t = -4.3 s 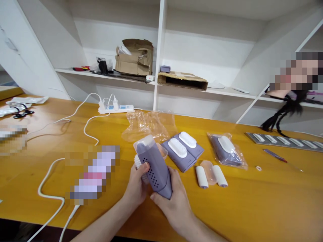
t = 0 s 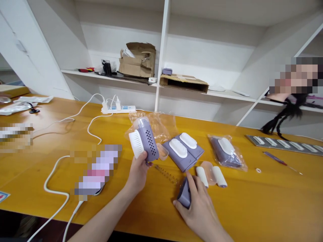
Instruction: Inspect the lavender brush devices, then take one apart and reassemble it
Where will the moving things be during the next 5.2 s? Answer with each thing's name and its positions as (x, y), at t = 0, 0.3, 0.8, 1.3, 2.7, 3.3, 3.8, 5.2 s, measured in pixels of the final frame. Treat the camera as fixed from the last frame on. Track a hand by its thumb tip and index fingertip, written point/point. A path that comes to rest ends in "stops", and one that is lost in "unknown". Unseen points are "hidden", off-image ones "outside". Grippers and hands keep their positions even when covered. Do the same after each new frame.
lavender brush body with white bristles: (145, 142) (151, 146) (162, 147) (160, 160) (169, 169) (173, 167) (180, 164) (155, 172)
clear plastic roller cover: (140, 123) (150, 124) (161, 126) (148, 142) (148, 156) (146, 154) (145, 156) hidden
white lint roller: (140, 124) (149, 124) (161, 125) (148, 143) hidden (151, 159) (160, 155) (164, 146)
left hand: (146, 150)/(146, 148) (152, 154)/(152, 151) (153, 154)/(154, 142) (149, 149)/(152, 144) (153, 149)/(156, 151) (146, 145)/(152, 147) (150, 153)/(147, 151) (147, 147)/(161, 157)
right hand: (179, 196)/(186, 171) (176, 197)/(187, 168) (162, 170)/(174, 140) (165, 177)/(169, 146) (176, 183)/(169, 153) (182, 182)/(177, 153) (189, 177)/(185, 150) (187, 160)/(180, 150)

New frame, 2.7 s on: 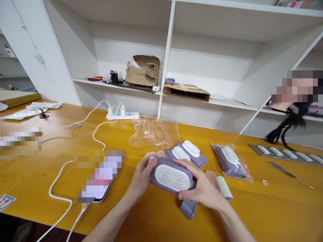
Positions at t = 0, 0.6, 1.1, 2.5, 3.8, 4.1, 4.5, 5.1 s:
lavender brush body with white bristles: (173, 177) (177, 175) (184, 173) (159, 180) (166, 205) (164, 210) (163, 211) (163, 207)
clear plastic roller cover: (152, 163) (149, 161) (148, 164) hidden (147, 170) stops
white lint roller: hidden (154, 167) (163, 164) (168, 154) (181, 176) (180, 180) (179, 181) (184, 176)
left hand: (156, 157)/(160, 158) (150, 152)/(155, 155) (152, 160)/(150, 158) (151, 155)/(164, 165) (171, 182)/(167, 191) (170, 187)/(178, 182) (176, 188)/(184, 184) (173, 181)/(172, 188)
right hand: (179, 192)/(173, 161) (186, 192)/(180, 161) (192, 187)/(188, 159) (191, 169)/(183, 158) (181, 176)/(176, 172) (177, 181)/(173, 176) (173, 181)/(173, 183) (184, 165)/(182, 167)

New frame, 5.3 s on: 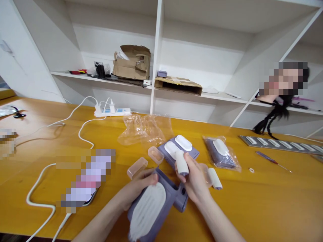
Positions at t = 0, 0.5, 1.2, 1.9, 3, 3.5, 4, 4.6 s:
lavender brush body with white bristles: (151, 208) (145, 185) (149, 185) (152, 176) (155, 174) (156, 174) (152, 166) (157, 170)
white lint roller: (181, 163) (201, 201) (195, 190) (186, 201) stops
left hand: (159, 173)/(160, 180) (145, 157)/(155, 168) (147, 156)/(156, 168) unknown
right hand: (185, 151)/(183, 159) (194, 198)/(196, 188) (188, 186)/(194, 183) (153, 197)/(164, 155) (155, 196)/(166, 154) (169, 187)/(160, 160) (167, 173)/(172, 173) (169, 176)/(166, 170)

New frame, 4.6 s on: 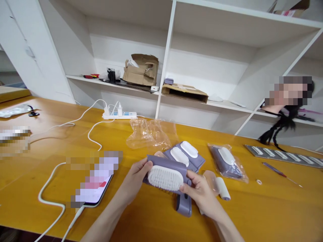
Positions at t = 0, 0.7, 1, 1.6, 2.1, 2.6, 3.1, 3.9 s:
lavender brush body with white bristles: (167, 175) (168, 178) (166, 181) (168, 179) (168, 180) (166, 180) (169, 183) (169, 180)
left hand: (153, 160)/(154, 168) (153, 162)/(150, 175) (151, 162)/(149, 174) (156, 163)/(156, 172) (155, 162)/(156, 173) (151, 161)/(153, 167) (152, 164)/(153, 171) (153, 164)/(148, 180)
right hand: (179, 182)/(175, 175) (181, 189)/(170, 177) (180, 194)/(167, 180) (180, 187)/(170, 173) (179, 185)/(172, 178) (184, 191)/(172, 183) (183, 194)/(171, 189) (185, 189)/(177, 189)

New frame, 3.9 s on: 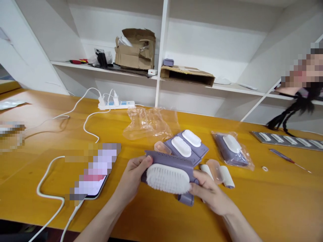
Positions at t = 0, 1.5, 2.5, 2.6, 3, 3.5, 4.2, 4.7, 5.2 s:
lavender brush body with white bristles: (169, 174) (185, 157) (178, 165) (178, 164) (178, 166) (178, 175) (171, 175) (172, 180) (172, 181)
left hand: (151, 157)/(146, 175) (126, 164)/(125, 142) (151, 161)/(151, 144) (152, 161)/(152, 151) (165, 165)/(166, 169) (164, 169)/(158, 152) (166, 174)/(167, 152) (168, 177)/(167, 156) (168, 180)/(168, 160)
right hand: (187, 185)/(179, 184) (202, 156)/(201, 145) (198, 162)/(195, 152) (197, 161)/(196, 152) (197, 163)/(194, 151) (200, 170)/(196, 155) (192, 170)/(188, 158) (195, 174)/(188, 165) (192, 170)/(186, 165)

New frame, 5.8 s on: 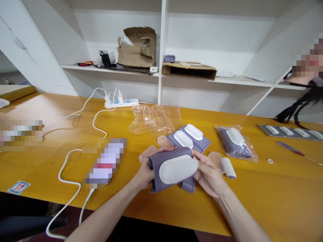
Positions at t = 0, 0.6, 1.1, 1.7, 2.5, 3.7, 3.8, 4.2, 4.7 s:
lavender brush body with white bristles: (174, 169) (172, 174) (177, 164) (179, 156) (176, 161) (176, 172) (176, 176) (175, 179) (175, 182)
left hand: (172, 169)/(173, 150) (166, 163)/(172, 154) (161, 155)/(163, 143) (160, 149)/(162, 157) (158, 148)/(157, 158) (171, 170)/(173, 153) (172, 172)/(174, 155) (171, 176)/(174, 159) (171, 179)/(175, 160)
right hand: (192, 159)/(187, 155) (195, 167)/(194, 173) (196, 157)/(194, 164) (196, 153)/(192, 159) (193, 158)/(187, 160) (193, 156)/(191, 167) (193, 157)/(189, 166) (193, 160)/(186, 168) (195, 163)/(189, 174)

